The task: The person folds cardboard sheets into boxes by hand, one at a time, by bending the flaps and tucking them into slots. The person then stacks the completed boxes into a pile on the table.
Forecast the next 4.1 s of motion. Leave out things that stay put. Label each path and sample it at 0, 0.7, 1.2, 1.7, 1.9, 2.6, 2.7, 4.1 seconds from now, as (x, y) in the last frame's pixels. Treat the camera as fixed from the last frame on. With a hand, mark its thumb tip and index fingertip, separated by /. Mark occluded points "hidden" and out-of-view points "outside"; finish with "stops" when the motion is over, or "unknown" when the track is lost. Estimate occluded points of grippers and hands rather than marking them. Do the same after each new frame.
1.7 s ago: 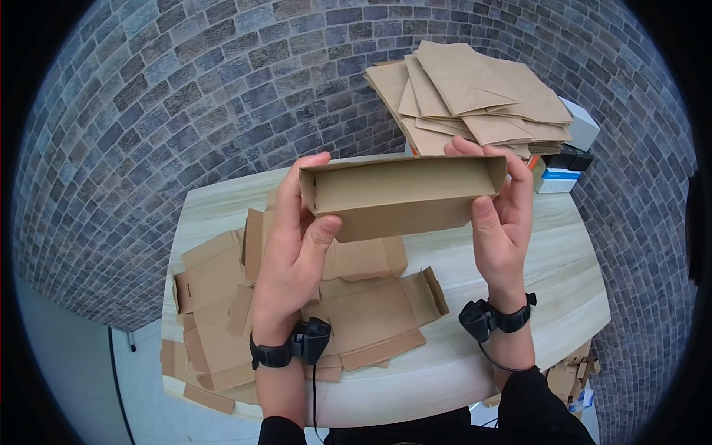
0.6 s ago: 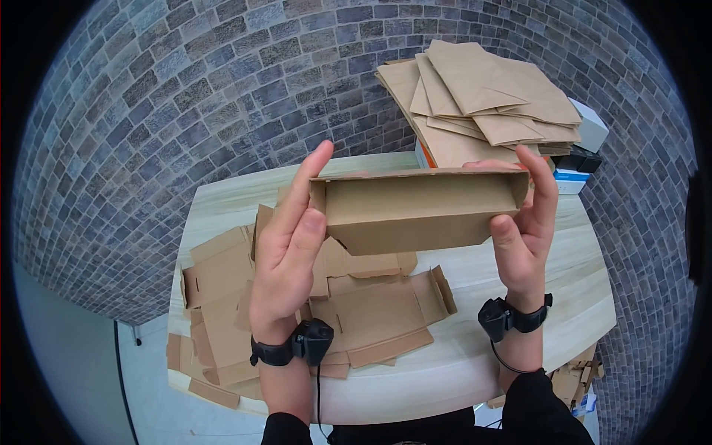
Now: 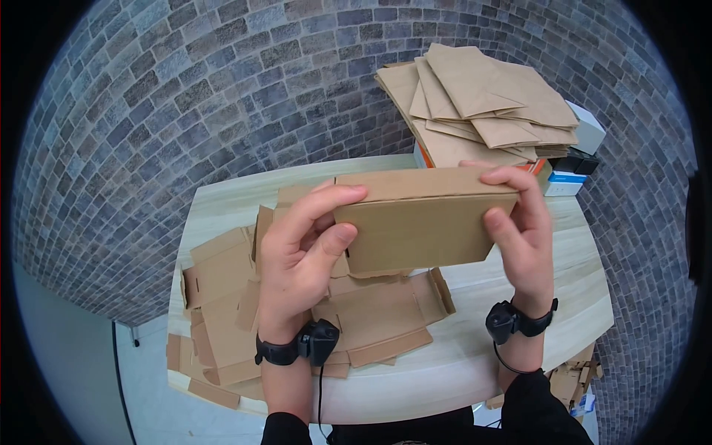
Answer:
small brown cardboard box: (423, 220) (537, 243) (552, 231) stops
brown cardboard mailer box: (337, 265) (337, 265) (337, 265) (337, 245) (341, 245) (293, 181) (328, 220) (381, 263)
left hand: (354, 232)/(358, 192) (174, 286)/(179, 271) (270, 260)/(272, 252) (276, 248)/(255, 229) (278, 245)/(255, 227) (146, 188)/(141, 140) (150, 200)/(135, 152) (326, 244)/(327, 216)
right hand: (495, 212)/(495, 175) (550, 268)/(543, 257) (443, 251)/(440, 242) (403, 244)/(404, 246) (407, 243)/(405, 243) (464, 206)/(455, 179) (514, 203)/(478, 177) (453, 241)/(441, 210)

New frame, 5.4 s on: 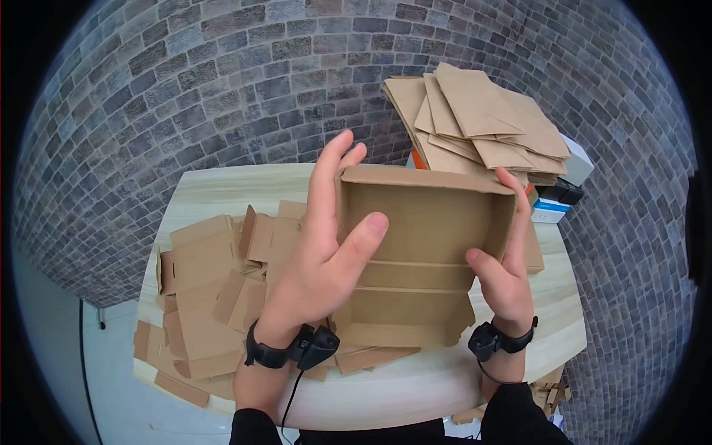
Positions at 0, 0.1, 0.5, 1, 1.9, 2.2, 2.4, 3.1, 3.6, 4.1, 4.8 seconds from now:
brown cardboard mailer box: (417, 250) (420, 252) (434, 269) (441, 267) (460, 201) (469, 203) (464, 200) (445, 212) (453, 199) (437, 200) (437, 183)
left hand: (380, 220)/(345, 139) (383, 222)/(350, 142) (393, 226)/(366, 163) (367, 242)/(365, 145) (417, 241)/(395, 189) (434, 262)/(411, 198) (425, 248)/(399, 191) (405, 261)/(380, 231) (400, 228)/(381, 181) (372, 170)/(357, 148) (458, 281)/(402, 174)
right hand: (477, 254)/(502, 168) (480, 249)/(500, 167) (494, 234)/(506, 168) (517, 195)/(496, 155) (520, 215)/(498, 193) (519, 217)/(496, 196) (519, 219)/(497, 197) (520, 203)/(499, 163) (517, 226)/(500, 201) (511, 230)/(518, 179) (448, 246)/(491, 199)

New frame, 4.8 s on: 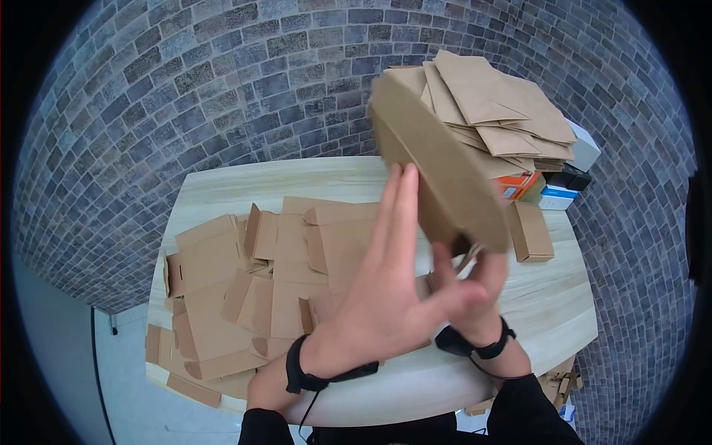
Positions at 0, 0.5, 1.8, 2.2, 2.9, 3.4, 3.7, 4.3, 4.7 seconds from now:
brown cardboard mailer box: (439, 172) (434, 167) (451, 189) (461, 201) (459, 202) (471, 204) (473, 204) (481, 203) (466, 202)
left hand: (465, 275)/(402, 164) (421, 233)/(382, 166) (406, 223)/(361, 150) (421, 231)/(384, 151) (402, 217)/(358, 139) (428, 232)/(383, 135) (425, 231)/(401, 154) (410, 243)/(432, 167) (388, 234)/(422, 170)
right hand: (454, 238)/(497, 188) (446, 250)/(490, 177) (519, 209)/(503, 176) (530, 205)/(510, 166) (544, 214)/(534, 158) (547, 204)/(543, 163) (551, 209)/(543, 194) (539, 194)/(534, 196) (528, 191)/(521, 192)

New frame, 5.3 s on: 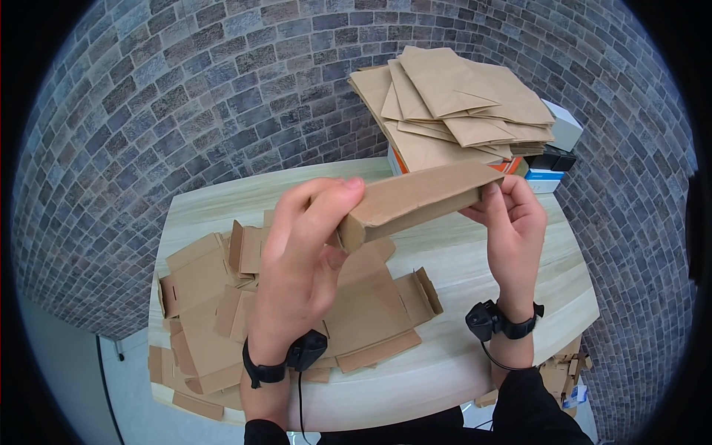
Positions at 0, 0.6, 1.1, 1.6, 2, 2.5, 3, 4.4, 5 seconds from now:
brown cardboard mailer box: (421, 204) (421, 206) (405, 206) (416, 215) (409, 217) (419, 222) (405, 215) (344, 287) (546, 246)
left hand: (347, 240)/(352, 182) (340, 251)/(369, 192) (331, 240)/(338, 179) (387, 285)/(353, 162) (361, 267)/(342, 167) (373, 277)/(377, 204) (347, 249)/(343, 188) (347, 262)/(351, 196) (351, 314)/(354, 229)
right hand: (490, 181)/(480, 187) (486, 186)/(483, 195) (487, 199)/(487, 195) (507, 185)/(493, 194) (507, 189)/(497, 201) (519, 185)/(508, 200) (496, 202)/(501, 198) (477, 280)/(504, 169) (566, 265)/(578, 241)

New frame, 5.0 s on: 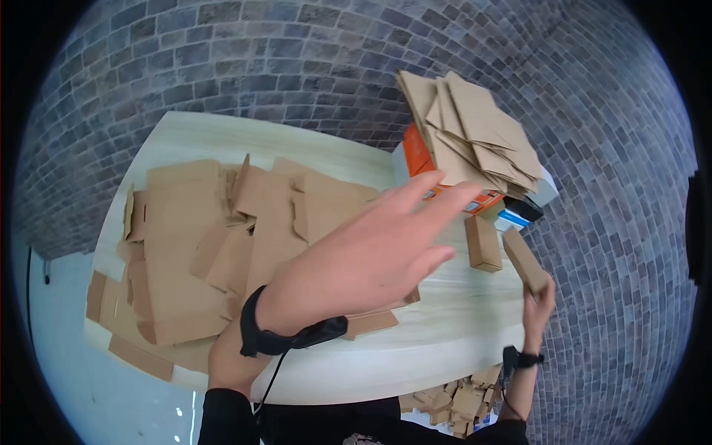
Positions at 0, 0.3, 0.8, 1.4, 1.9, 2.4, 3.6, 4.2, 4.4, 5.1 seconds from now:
brown cardboard mailer box: (525, 263) (507, 234) stops
die-cut cardboard box blank: (334, 222) (334, 222) (367, 275) (355, 273) (432, 235) (418, 160) (406, 190) (432, 201) (430, 204) (475, 208)
left hand: (449, 256)/(472, 191) (413, 263)/(437, 220) (307, 182)/(302, 173) (320, 208)/(304, 207) (317, 153)/(301, 151) (338, 149)/(337, 152) (347, 122)/(341, 112) (387, 135)/(366, 106) (368, 135)/(356, 110) (420, 214)/(420, 217)
right hand: (526, 287)/(540, 271) (491, 282)/(511, 251) (409, 279)/(420, 275) (407, 279)/(419, 273) (474, 240)/(472, 231) (485, 213)/(479, 200) (459, 298)/(458, 249) (477, 355)/(481, 215) (475, 358)/(475, 221) (472, 229)/(474, 236)

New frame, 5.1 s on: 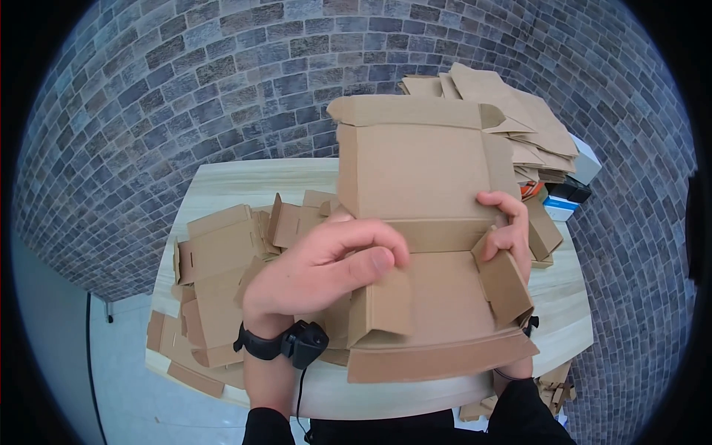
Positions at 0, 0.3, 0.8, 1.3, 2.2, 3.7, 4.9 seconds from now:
die-cut cardboard box blank: (428, 236) (429, 238) (417, 206) (422, 202) (438, 246) (436, 198) (464, 270)
left hand: (384, 246)/(398, 245) (369, 222)/(350, 274) (339, 186)/(335, 244) (371, 199)/(329, 127) (370, 238)/(377, 152) (374, 200)/(363, 144) (391, 269)/(423, 214)
right hand: (478, 241)/(481, 248) (496, 237)/(498, 259) (498, 282)/(493, 236) (508, 266)/(500, 225) (509, 248)/(506, 200) (521, 247)/(515, 255) (506, 244)/(505, 209)

